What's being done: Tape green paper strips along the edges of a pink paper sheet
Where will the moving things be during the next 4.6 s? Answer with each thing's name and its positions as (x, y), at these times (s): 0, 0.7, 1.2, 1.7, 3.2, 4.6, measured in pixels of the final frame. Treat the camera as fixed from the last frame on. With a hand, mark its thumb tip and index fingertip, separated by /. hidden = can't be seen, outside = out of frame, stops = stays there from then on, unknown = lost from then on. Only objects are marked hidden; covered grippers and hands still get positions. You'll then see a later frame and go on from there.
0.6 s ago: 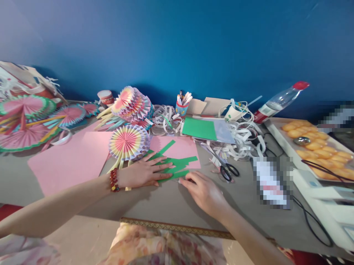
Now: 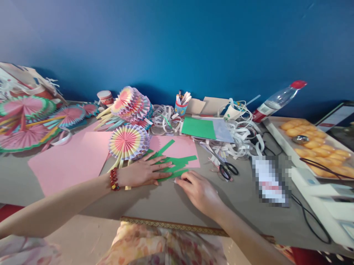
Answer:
left hand: (159, 184)/(172, 176) (158, 183)/(172, 174) (158, 183)/(172, 175) (158, 183)/(172, 175) (153, 186)/(167, 177) (153, 178)/(168, 177)
right hand: (183, 184)/(175, 183) (177, 185)/(172, 185) (176, 185)/(170, 185) (174, 185)/(169, 184) (170, 187)/(166, 185) (169, 188)/(165, 186)

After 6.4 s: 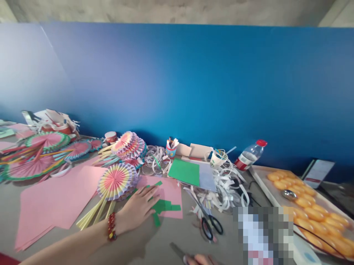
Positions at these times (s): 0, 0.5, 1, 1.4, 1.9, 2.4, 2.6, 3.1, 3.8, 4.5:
pile of green paper strips: (158, 204) (152, 184) (146, 188) stops
pale pink utility knife: hidden hidden hidden (213, 250) (218, 259) (188, 234) (184, 220) (184, 229) (192, 222) (197, 229)
left hand: (152, 207)/(161, 196) (157, 217)/(164, 200) (149, 226)/(161, 216) (152, 219)/(161, 209) (150, 218)/(161, 211) stops

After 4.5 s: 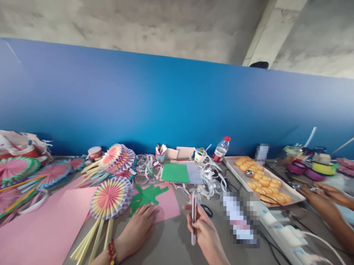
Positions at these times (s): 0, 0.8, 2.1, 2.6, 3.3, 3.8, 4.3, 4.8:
pink paper sheet: (155, 204) (157, 208) (165, 235) (162, 232) stops
pale pink utility knife: (194, 218) (194, 210) stops
left hand: (151, 226)/(161, 213) (157, 234)/(166, 220) (164, 260)/(172, 224) (164, 261)/(171, 224) (164, 256)/(169, 222) (162, 251)/(167, 218) (162, 252)/(164, 215) (156, 233)/(162, 215)
right hand: (194, 222)/(190, 198) (178, 226)/(171, 212) (177, 225)/(172, 208) (176, 222)/(171, 206) (172, 229)/(169, 208) (173, 230)/(169, 208) (158, 201)/(157, 197) (162, 195)/(159, 194)

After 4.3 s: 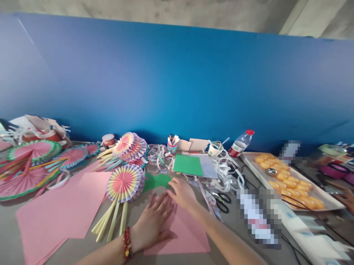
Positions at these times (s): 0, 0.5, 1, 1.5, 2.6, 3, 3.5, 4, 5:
single green paper strip: hidden (167, 179) (160, 197) (164, 204) (174, 206) (175, 196) (167, 186) stops
stack of green and lavender paper: (195, 166) (195, 166) (195, 166) (195, 166) (195, 166) (195, 166) (195, 166) (195, 166) (197, 146)
left hand: (174, 239)/(176, 204) (169, 220)/(175, 204) (164, 198)/(164, 205) (164, 199)/(158, 210) (166, 203)/(166, 208) (161, 197)/(162, 198) (159, 195)/(160, 180) (165, 216)/(175, 203) (166, 175)/(168, 177)
right hand: (170, 190)/(169, 187) (174, 185)/(171, 184) (169, 210)/(170, 209) (172, 215)/(172, 215) (186, 206)/(189, 212) (191, 196)/(191, 199) (187, 205)/(184, 205) (208, 190)/(204, 190) (216, 159)/(211, 156)

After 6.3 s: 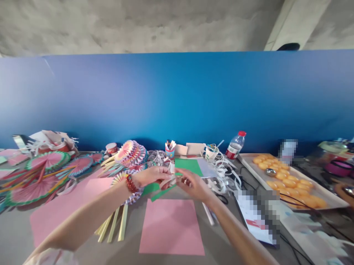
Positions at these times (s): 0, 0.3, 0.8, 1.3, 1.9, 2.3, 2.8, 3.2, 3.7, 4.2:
white tape roll: (168, 182) (174, 197) (176, 196) (169, 198) (168, 208) (171, 210) (176, 227) (178, 233) (181, 232) (180, 237)
left hand: (173, 176)/(168, 181) (171, 184)/(170, 191) (168, 196)/(169, 204) (164, 190)/(167, 194) (168, 208)/(170, 206) (168, 214)/(173, 210) (167, 220)/(172, 218) (169, 221)/(174, 221) (170, 220)/(173, 216) (169, 221)/(170, 219)
right hand: (180, 181)/(176, 171) (181, 189)/(182, 199) (182, 189)/(176, 193) (177, 208)/(175, 212) (175, 214)/(173, 223) (178, 212)/(177, 211) (184, 219)/(183, 204) (186, 218)/(176, 214) (188, 217)/(178, 214) (184, 218)/(176, 217)

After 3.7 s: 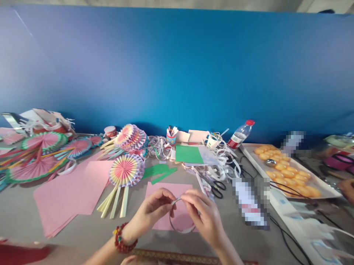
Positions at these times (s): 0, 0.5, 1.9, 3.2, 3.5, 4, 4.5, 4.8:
pink paper sheet: (170, 206) (170, 206) (170, 206) (170, 206) (170, 206) (172, 219) stops
white tape roll: (183, 216) (181, 220) (170, 218) (204, 215) (216, 227) (210, 226) (208, 223) (209, 212)
left hand: (172, 205)/(175, 201) (171, 206)/(171, 203) (162, 200)/(160, 203) (148, 195)/(147, 200) (154, 201)/(153, 205) (149, 206)/(151, 210) (145, 201)/(145, 205) (149, 196)/(149, 198)
right hand: (189, 202)/(180, 200) (185, 203)/(177, 202) (179, 228)/(177, 207) (209, 219)/(205, 213) (216, 227)/(211, 221) (209, 226)/(201, 224) (204, 218)/(204, 224) (207, 211)/(206, 216)

